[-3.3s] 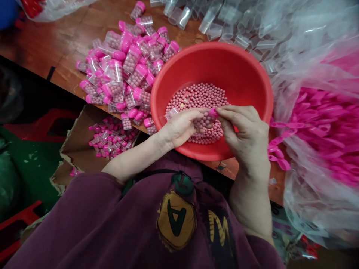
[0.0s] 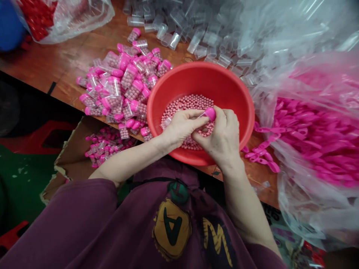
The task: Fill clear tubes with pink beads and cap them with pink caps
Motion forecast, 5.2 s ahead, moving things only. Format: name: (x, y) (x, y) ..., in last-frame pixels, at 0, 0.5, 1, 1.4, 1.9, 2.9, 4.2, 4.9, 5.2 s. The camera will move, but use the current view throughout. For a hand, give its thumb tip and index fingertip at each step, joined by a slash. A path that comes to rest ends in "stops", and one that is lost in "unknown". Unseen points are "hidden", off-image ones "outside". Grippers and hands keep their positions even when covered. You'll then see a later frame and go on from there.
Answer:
clear plastic tube: (203, 119) (209, 104) hidden hidden hidden hidden hidden hidden hidden
pink plastic cap: (210, 114) (215, 98) hidden hidden hidden hidden hidden hidden hidden
clear plastic tube: hidden hidden (187, 136) (205, 114) (186, 106) (216, 112) (199, 116) (197, 120) (206, 126)
pink plastic cap: hidden hidden hidden hidden hidden (281, 118) (217, 105) (203, 113) (216, 126)
left hand: (220, 115)/(213, 115) (224, 98)/(223, 101) unknown
right hand: (196, 127)/(208, 106) (202, 109)/(211, 94) (194, 139)/(192, 135) (203, 119)/(208, 105) (282, 119)/(276, 117) (271, 118)/(273, 114) (219, 108)/(217, 106) (210, 119)/(202, 113) (226, 95)/(208, 104)

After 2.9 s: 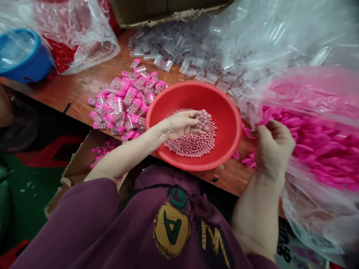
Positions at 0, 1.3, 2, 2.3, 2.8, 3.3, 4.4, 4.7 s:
clear plastic tube: (203, 121) (190, 125) (188, 128) (194, 133) (190, 127) (192, 128) hidden hidden
pink plastic cap: (263, 124) (204, 115) (191, 122) (203, 133) (196, 119) (196, 123) hidden hidden
clear plastic tube: (163, 134) (163, 134) (163, 134) (163, 134) (163, 134) (163, 134) (165, 134) (185, 121)
left hand: (201, 121)/(207, 116) (188, 130)/(198, 120) (195, 122)/(194, 124) (208, 132)/(203, 132) (197, 119)/(197, 122) (199, 126)/(200, 124) (167, 100)/(171, 101) (178, 127)/(185, 128)
right hand: (253, 124)/(256, 120) (206, 117)/(205, 116) (197, 127)/(191, 122) (206, 107)/(196, 115) (185, 137)/(195, 113) (189, 137)/(195, 114) (172, 137)/(166, 130) (184, 127)/(181, 118)

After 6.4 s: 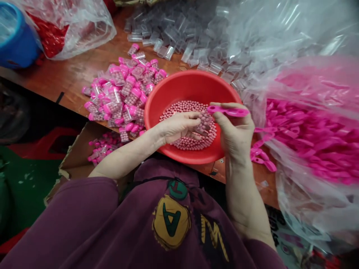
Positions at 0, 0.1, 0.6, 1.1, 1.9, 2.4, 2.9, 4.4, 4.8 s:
clear plastic tube: (204, 123) (199, 123) (191, 123) (190, 123) (190, 122) (188, 123) (190, 119) stops
pink plastic cap: (212, 110) (207, 110) (200, 117) (201, 120) (200, 116) (199, 118) (198, 112) (199, 116) (199, 116)
left hand: (205, 121)/(210, 119) (203, 120)/(207, 118) (197, 122)/(198, 122) (194, 121)/(196, 123) (192, 122)/(203, 115) (193, 115)/(197, 118) (197, 115)/(199, 116) (198, 119)/(199, 110) (200, 119)/(199, 110)
right hand: (214, 113)/(224, 105) (207, 114)/(214, 109) (202, 121)/(205, 118) (204, 125)/(203, 120) (202, 119)/(203, 118) (205, 122)/(201, 121) (202, 114)/(201, 112) (186, 130)/(200, 108) (189, 126)/(196, 111)

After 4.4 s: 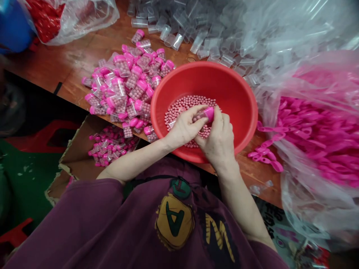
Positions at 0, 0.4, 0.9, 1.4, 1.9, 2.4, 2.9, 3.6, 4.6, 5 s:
clear plastic tube: (201, 118) (201, 116) (186, 94) hidden hidden hidden hidden hidden hidden hidden
pink plastic cap: (209, 114) (209, 113) (193, 90) hidden hidden hidden hidden hidden hidden hidden
clear plastic tube: (173, 124) (173, 124) (173, 124) (183, 114) (189, 114) (190, 102) (215, 124) (227, 115) (199, 121) (199, 122)
pink plastic cap: hidden hidden hidden hidden hidden hidden hidden (277, 108) (209, 114) (208, 114)
left hand: (208, 117)/(210, 107) (210, 116)/(210, 107) (203, 102)/(202, 90) (179, 114)/(185, 113) (186, 112)/(187, 115) (186, 101)/(186, 103) (207, 122)/(207, 125) (228, 114)/(232, 112) (204, 117)/(210, 113) (205, 119)/(208, 111)
right hand: (194, 128)/(211, 104) (198, 123)/(206, 107) (194, 124)/(199, 100) (185, 117)/(181, 117) (215, 122)/(210, 119) (227, 127)/(222, 124) (273, 129)/(266, 121) (265, 106)/(277, 103) (209, 116)/(213, 112) (209, 118)/(212, 112)

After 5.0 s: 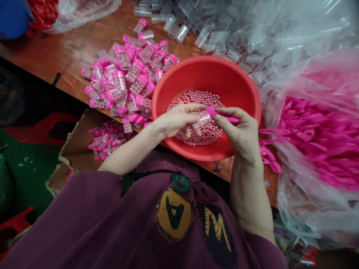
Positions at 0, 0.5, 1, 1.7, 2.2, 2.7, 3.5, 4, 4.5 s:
clear plastic tube: (201, 120) (203, 119) (207, 117) (210, 117) (206, 117) (204, 115) (209, 117) (204, 118) (202, 117)
pink plastic cap: (211, 112) (215, 113) (216, 110) (218, 112) (215, 114) (217, 111) (223, 114) (213, 115) (210, 113)
left hand: (207, 117)/(211, 108) (203, 120)/(211, 110) (211, 113)/(213, 112) (215, 111)/(218, 111) (221, 113)/(218, 112) (217, 113)/(217, 110) (218, 115)/(218, 111) (215, 115)/(216, 112) (215, 111)/(213, 112)
right hand: (212, 115)/(215, 110) (215, 116)/(219, 111) (218, 114)/(221, 111) (223, 115)/(220, 113) (220, 123)/(215, 117) (226, 118)/(230, 114) (219, 121)/(222, 106) (215, 121)/(208, 113) (212, 126)/(217, 110)

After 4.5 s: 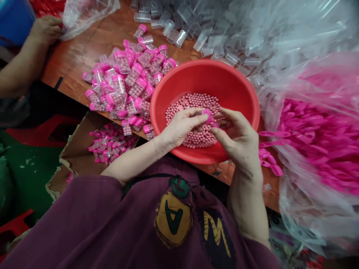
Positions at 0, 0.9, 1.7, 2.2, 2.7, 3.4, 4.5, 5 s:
pink plastic cap: (208, 116) (215, 118) (207, 116) hidden hidden hidden hidden hidden
clear plastic tube: (179, 108) (179, 108) (179, 108) (182, 130) (208, 113) (227, 111) (265, 132) (243, 121)
left hand: (213, 114)/(211, 115) (220, 117)/(217, 116) (217, 118)/(214, 121) (155, 77)/(151, 51) (214, 114)/(208, 110) (212, 119)/(219, 110) (231, 131)/(237, 128) (226, 118)/(230, 116)
right hand: (210, 128)/(215, 113) (198, 126)/(212, 111) (197, 127)/(204, 117) (185, 136)/(185, 131) (203, 120)/(202, 106) (245, 141)/(238, 134) (286, 147)/(289, 146) (269, 141)/(277, 137)

